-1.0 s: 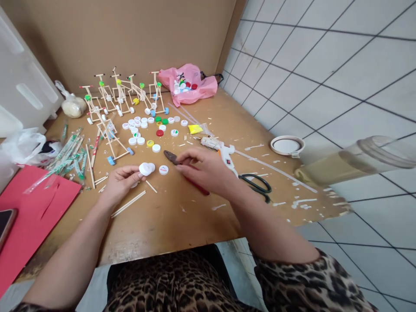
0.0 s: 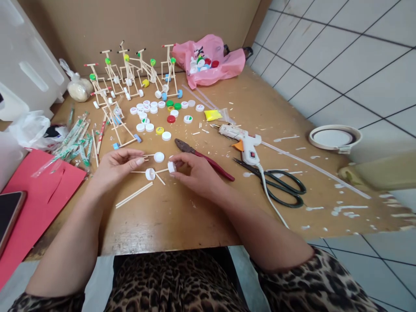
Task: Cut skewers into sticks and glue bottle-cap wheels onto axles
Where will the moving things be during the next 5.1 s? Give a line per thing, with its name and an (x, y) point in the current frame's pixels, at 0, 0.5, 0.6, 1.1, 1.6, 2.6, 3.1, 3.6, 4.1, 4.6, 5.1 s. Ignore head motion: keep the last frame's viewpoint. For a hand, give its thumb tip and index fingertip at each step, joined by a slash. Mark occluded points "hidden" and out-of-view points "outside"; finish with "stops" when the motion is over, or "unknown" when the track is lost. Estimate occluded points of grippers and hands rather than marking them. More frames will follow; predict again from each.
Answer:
left hand: (149, 161)/(145, 155) (153, 181)/(156, 173) (153, 180)/(157, 172) (151, 177)/(157, 172) (151, 176)/(156, 173) (152, 176)/(156, 172) (152, 177)/(156, 171) (151, 179)/(156, 169) (144, 162)/(144, 161) (136, 157)/(139, 156) (144, 154)/(146, 153)
right hand: (171, 171)/(166, 165) (176, 176)/(169, 165) (177, 175)/(169, 164) (176, 174)/(169, 166) (176, 174)/(169, 166) (164, 169)/(164, 174) (163, 171)/(162, 174) (181, 158)/(179, 154) (185, 158)/(174, 153) (177, 161)/(163, 155) (174, 159)/(166, 155)

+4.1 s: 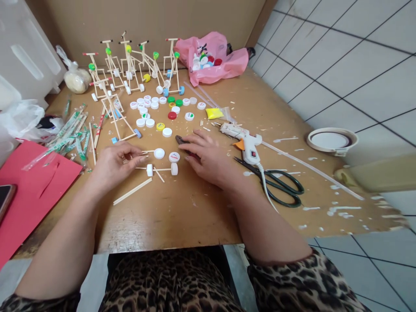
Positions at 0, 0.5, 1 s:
left hand: (144, 157)/(143, 157) (136, 152)/(139, 151) (145, 149)/(146, 149)
right hand: (186, 155)/(175, 149) (177, 158)/(163, 151) (174, 156)/(166, 151)

